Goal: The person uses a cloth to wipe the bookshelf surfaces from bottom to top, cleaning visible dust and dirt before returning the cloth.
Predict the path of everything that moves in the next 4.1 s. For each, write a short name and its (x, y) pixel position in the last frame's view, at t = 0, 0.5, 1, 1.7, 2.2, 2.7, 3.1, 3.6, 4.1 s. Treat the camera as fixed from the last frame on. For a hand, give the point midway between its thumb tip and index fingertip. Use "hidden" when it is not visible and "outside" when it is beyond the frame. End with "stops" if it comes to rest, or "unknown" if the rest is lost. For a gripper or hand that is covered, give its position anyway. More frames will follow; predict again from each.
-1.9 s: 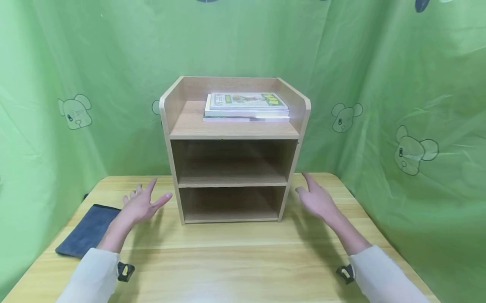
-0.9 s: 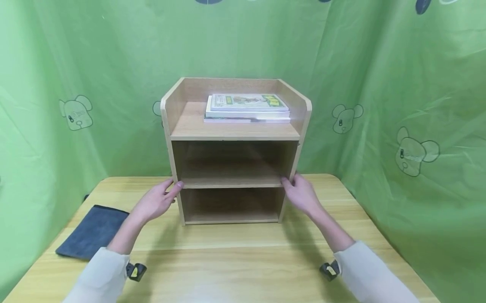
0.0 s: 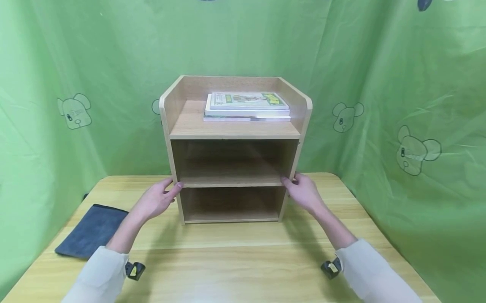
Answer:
left hand: (192, 179) (190, 178) (182, 191) (162, 195) (154, 200) (153, 202) (148, 205) unknown

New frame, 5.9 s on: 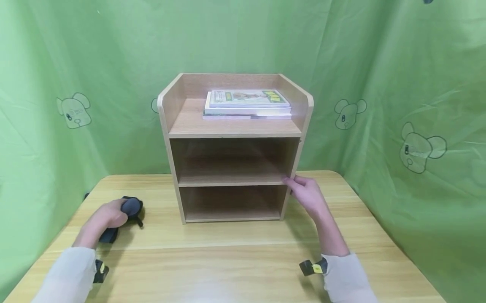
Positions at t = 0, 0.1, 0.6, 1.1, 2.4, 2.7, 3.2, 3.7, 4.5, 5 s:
dark blue cloth: (121, 218) (126, 216) (152, 221) (162, 231) (208, 217) (207, 219) (210, 220) (234, 222) (258, 223) (250, 221)
left hand: (139, 207) (145, 205) (172, 212) (184, 224) (227, 212) (225, 216) (229, 218) (253, 220) (284, 223) (274, 222)

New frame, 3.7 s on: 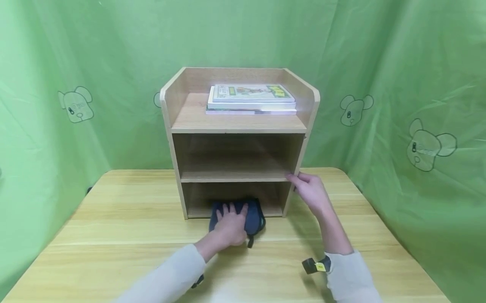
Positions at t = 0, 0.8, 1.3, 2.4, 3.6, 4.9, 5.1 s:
dark blue cloth: (237, 219) (261, 220) (252, 218) (222, 217) (259, 219) (215, 216) (224, 215)
left hand: (256, 217) (286, 221) (276, 219) (245, 216) (283, 218) (240, 215) (249, 215)

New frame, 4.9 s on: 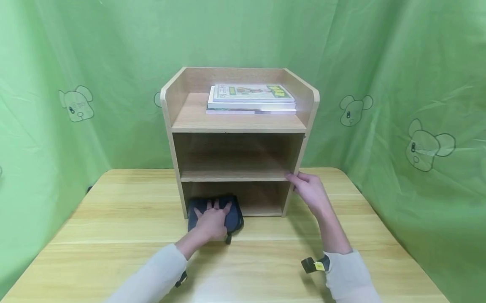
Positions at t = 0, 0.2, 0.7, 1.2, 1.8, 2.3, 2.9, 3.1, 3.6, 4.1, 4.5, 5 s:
dark blue cloth: (215, 215) (224, 215) (260, 216) (260, 215) (275, 200) (273, 206) (265, 216) (268, 216) (276, 206) (275, 208) (266, 216) (268, 217)
left hand: (240, 214) (249, 214) (286, 217) (284, 214) (292, 197) (291, 203) (291, 216) (292, 212) (295, 199) (294, 202) (291, 217) (291, 210)

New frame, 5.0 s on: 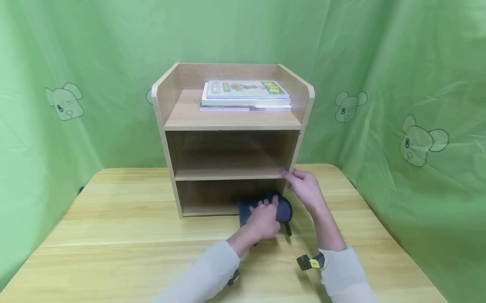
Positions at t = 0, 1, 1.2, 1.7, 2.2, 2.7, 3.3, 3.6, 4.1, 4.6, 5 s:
dark blue cloth: (264, 215) (271, 202) (268, 208) (261, 215) (243, 215) (230, 218) (231, 222) stops
left hand: (287, 207) (290, 196) (290, 201) (288, 212) (269, 217) (252, 219) (261, 227) (258, 217) (221, 167) (185, 154) (191, 165)

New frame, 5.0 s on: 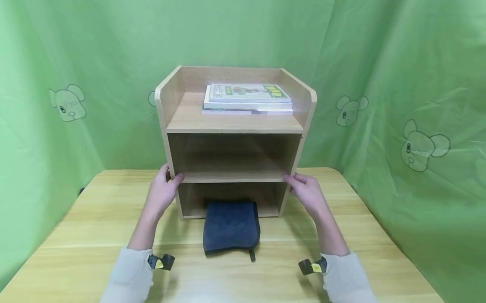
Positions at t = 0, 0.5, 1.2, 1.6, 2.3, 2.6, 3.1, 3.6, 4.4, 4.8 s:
dark blue cloth: (232, 227) (232, 227) (232, 227) (232, 227) (232, 227) (232, 227) (230, 227) (231, 224) (216, 220) (207, 220)
right hand: (300, 182) (299, 183) (294, 177) (295, 179) (292, 198) (262, 213) (231, 218) (227, 222) (219, 218) (208, 222)

